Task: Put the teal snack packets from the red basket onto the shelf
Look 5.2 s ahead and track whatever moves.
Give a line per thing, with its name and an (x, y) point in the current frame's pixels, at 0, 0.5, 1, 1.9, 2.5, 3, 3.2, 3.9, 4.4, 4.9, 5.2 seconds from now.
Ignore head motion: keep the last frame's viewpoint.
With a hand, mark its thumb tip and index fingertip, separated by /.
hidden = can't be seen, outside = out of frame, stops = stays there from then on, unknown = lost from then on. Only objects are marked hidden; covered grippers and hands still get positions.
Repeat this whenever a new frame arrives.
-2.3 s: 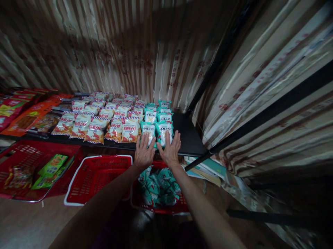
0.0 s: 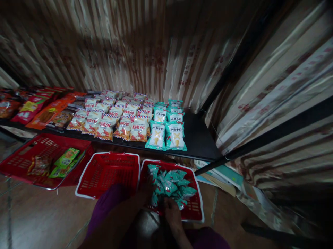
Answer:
teal snack packet: hidden (161, 188) (169, 196) (166, 201) (176, 235) (171, 227) (170, 205) (173, 216) (178, 229) (171, 225) (180, 227)
right hand: (166, 200)/(162, 200) (162, 196)/(165, 188) (163, 197)/(169, 184) (175, 210)/(169, 192) (193, 192)/(190, 188) (199, 202)/(188, 184) (192, 245)/(182, 218) outside outside/(186, 240) (194, 238)/(189, 206) (190, 217)/(189, 205)

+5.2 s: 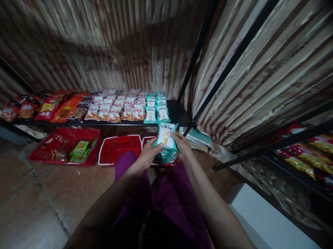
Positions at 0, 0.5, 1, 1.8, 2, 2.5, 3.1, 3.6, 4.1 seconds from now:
teal snack packet: (166, 137) (166, 138) (166, 138) (165, 144) (165, 146) (166, 148) (158, 140) stops
left hand: (164, 144)/(161, 138) (161, 147)/(159, 136) (166, 147)/(162, 137) (159, 154)/(160, 140) (158, 157)/(160, 141) (160, 157)/(161, 151) (156, 147)/(155, 148) (157, 147)/(156, 146) (155, 145)/(155, 142)
right hand: (169, 132)/(170, 133) (171, 132)/(173, 133) (172, 134)/(171, 133) (177, 129)/(177, 127) (171, 133)/(171, 132) (170, 131)/(172, 135) (167, 141)/(165, 140) (163, 145)/(164, 139) (165, 143)/(164, 139)

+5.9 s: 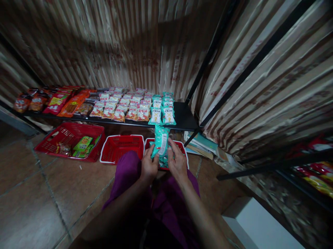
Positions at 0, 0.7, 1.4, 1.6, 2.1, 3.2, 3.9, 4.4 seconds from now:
teal snack packet: (161, 142) (162, 142) (167, 146) (166, 147) (164, 146) (164, 149) (187, 115) (187, 99)
left hand: (158, 154)/(155, 144) (167, 164)/(173, 153) (157, 155)/(156, 149) (161, 155)/(157, 152) (158, 152)/(154, 152) unknown
right hand: (168, 148)/(167, 139) (171, 147)/(171, 141) (173, 150)/(171, 147) (172, 150)/(170, 147) (164, 157)/(168, 147) (167, 161)/(170, 150) (189, 119)/(192, 118) (187, 103)/(191, 102)

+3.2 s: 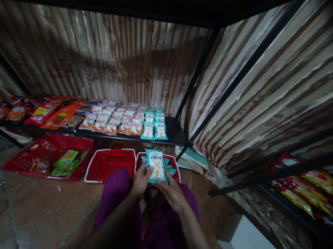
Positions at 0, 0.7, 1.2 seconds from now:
teal snack packet: (156, 166) (177, 130) (176, 115)
right hand: (159, 180)/(162, 166) (179, 135)/(182, 133) (177, 119)/(180, 117)

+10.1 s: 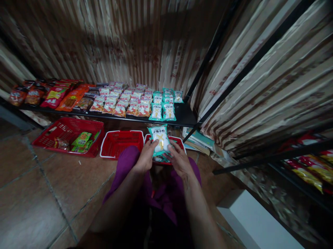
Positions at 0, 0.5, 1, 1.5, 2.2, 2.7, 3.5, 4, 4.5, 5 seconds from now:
teal snack packet: (160, 140) (158, 140) (161, 140) (159, 136) (159, 140) (158, 140) (152, 143) (153, 141) (167, 138) (169, 138)
left hand: (160, 140)/(160, 139) (157, 137)/(158, 139) (159, 138)/(159, 138) (158, 137)/(156, 134) (150, 132)/(151, 134) (149, 134)/(146, 133) (148, 131)/(150, 135) (143, 131)/(148, 129) (161, 143)/(161, 142) (165, 151)/(163, 145)
right hand: (169, 145)/(169, 140) (163, 148)/(166, 148) (166, 149)/(170, 149) (170, 145)/(170, 145) (168, 148)/(171, 147) (167, 150)/(168, 152) (153, 160)/(151, 160) (163, 150)/(165, 152) (170, 149)/(173, 149) (170, 152)/(174, 152)

